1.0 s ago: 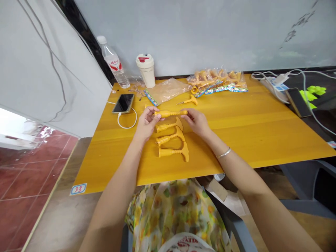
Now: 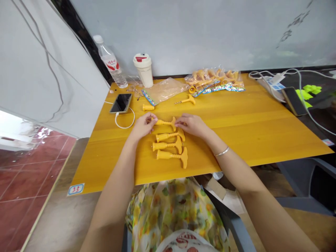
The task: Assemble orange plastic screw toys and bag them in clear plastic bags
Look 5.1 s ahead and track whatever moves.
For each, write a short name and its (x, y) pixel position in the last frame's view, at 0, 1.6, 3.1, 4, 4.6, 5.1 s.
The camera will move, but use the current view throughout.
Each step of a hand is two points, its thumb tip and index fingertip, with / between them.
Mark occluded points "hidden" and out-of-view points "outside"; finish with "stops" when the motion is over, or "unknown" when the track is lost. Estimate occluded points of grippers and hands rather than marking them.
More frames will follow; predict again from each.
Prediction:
orange T-handle screw piece: (188, 100) (185, 107) (178, 108) (177, 111) (178, 110) (174, 110)
orange plastic sleeve: (149, 107) (149, 108) (159, 108) stops
left hand: (159, 120)/(156, 120) (149, 112)/(148, 106) (157, 111)/(155, 104) (161, 111)/(157, 104) stops
right hand: (177, 125)/(175, 124) (189, 107)/(187, 105) (178, 110)/(178, 113) (183, 100)/(178, 113) (182, 100)/(179, 115) (175, 111)/(175, 113)

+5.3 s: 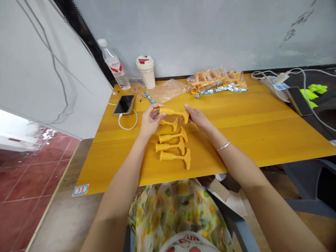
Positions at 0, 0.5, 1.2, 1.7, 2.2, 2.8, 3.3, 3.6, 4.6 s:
orange T-handled screw toy: (170, 146) (170, 146) (168, 136) (166, 138) (165, 137) (170, 130) stops
orange T-handled screw toy: (173, 137) (173, 137) (168, 130) (166, 129) (174, 127) (172, 123) stops
orange T-handled screw toy: (168, 123) (168, 123) (168, 117) (169, 114) stops
orange T-handle screw piece: (183, 114) (166, 107) (172, 107) stops
orange plastic sleeve: (166, 111) (153, 109) (161, 108) stops
left hand: (166, 113)/(162, 108) (155, 109)/(150, 106) (149, 104)/(159, 102) (145, 103)/(156, 98) (143, 102)/(153, 97) (143, 105)/(153, 101) (146, 106)/(155, 100) (144, 109)/(146, 106) (143, 110)/(130, 106)
right hand: (185, 101)/(183, 120) (173, 121)/(171, 110) (167, 138)/(162, 124) (164, 139)/(162, 124) (154, 159)/(158, 134) (175, 116)/(174, 106) (182, 109)/(183, 104) (184, 110)/(183, 106) (185, 113)/(183, 110)

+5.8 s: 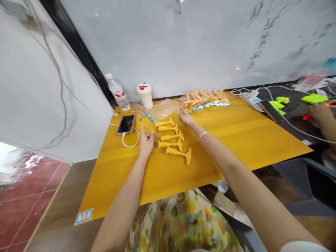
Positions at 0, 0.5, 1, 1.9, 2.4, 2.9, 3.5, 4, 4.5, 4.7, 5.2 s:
orange T-handled screw toy: (178, 153) (178, 153) (178, 153) (178, 153) (178, 154) (179, 158) (172, 181) (160, 186) (145, 201) (139, 207) (135, 205)
clear plastic bag with colorful header: (163, 110) (163, 109) (162, 111) (151, 167) (130, 190) (126, 190) (133, 182) (145, 188) (144, 186) (140, 190) (141, 187)
left hand: (154, 130)/(144, 126) (153, 129)/(144, 125) (153, 129)/(146, 125) (158, 197)/(145, 171) (174, 188)/(156, 167) (159, 185)/(157, 175) (157, 194)/(158, 199) (176, 203)/(180, 201) (180, 202)/(183, 206) (169, 191)/(172, 194) (169, 184)/(171, 185)
right hand: (178, 112)/(178, 107) (180, 104)/(177, 103) (180, 107)/(178, 108) (176, 194)/(165, 190) (188, 168)/(183, 155) (183, 175)/(182, 170) (183, 205)/(182, 196) (175, 177)/(175, 184) (163, 188)/(156, 182) (163, 192)/(155, 188) (180, 151)/(172, 143)

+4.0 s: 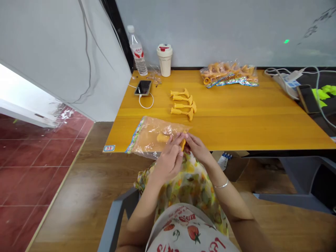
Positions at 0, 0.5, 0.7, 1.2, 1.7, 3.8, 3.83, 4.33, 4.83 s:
orange T-handled screw toy: (169, 139) (155, 150) (150, 152) (148, 149) (139, 151) hidden hidden (152, 134) (152, 134)
orange T-handled screw toy: (182, 112) (182, 112) (182, 112) (181, 112) (182, 122) (160, 125) (159, 125) (159, 122) (159, 122)
orange T-handled screw toy: (185, 106) (185, 106) (185, 106) (185, 106) (185, 106) (185, 106) (185, 106) (184, 107) (197, 117)
clear plastic bag with colorful header: (156, 139) (155, 138) (152, 141) (153, 139) (144, 142) (168, 133) (168, 133) (163, 131) (158, 128)
left hand: (181, 153)/(185, 152) (185, 152)/(187, 155) (177, 143)/(179, 146) (177, 142)/(178, 143) (170, 135)/(171, 135) (185, 146)/(171, 126) (182, 145)/(169, 126) (183, 139)/(171, 122) (179, 134)/(182, 130)
right hand: (184, 134)/(182, 142) (170, 144)/(165, 139) (170, 148)/(164, 143) (191, 120)/(185, 111) (191, 132)/(185, 128) (177, 130)/(180, 137) (179, 130)/(183, 136) (196, 114)/(187, 111) (204, 132)/(202, 131)

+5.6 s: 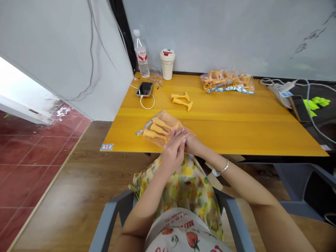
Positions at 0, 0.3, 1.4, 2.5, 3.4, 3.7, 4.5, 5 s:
orange T-handled screw toy: (183, 103) (183, 103) (183, 103) (210, 116) (189, 136) (180, 135) (161, 133) (161, 135)
left hand: (184, 141)/(192, 134) (178, 137)/(181, 125) (160, 123)/(160, 114) (176, 130)/(167, 116) (181, 128)/(179, 115) (192, 137)/(194, 122) (146, 124)/(145, 117) (157, 128)/(147, 118)

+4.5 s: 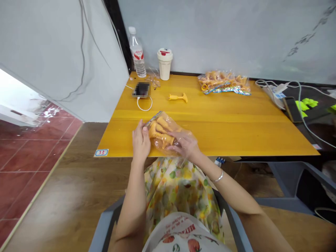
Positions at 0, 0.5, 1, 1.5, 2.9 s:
left hand: (144, 127)/(142, 119) (156, 131)/(145, 120) (154, 132)/(142, 120) (150, 129)/(134, 119) (189, 146)/(189, 129)
right hand: (167, 149)/(166, 134) (162, 153)/(157, 136) (197, 110)/(194, 110) (180, 103)/(179, 91) (170, 145)/(176, 128)

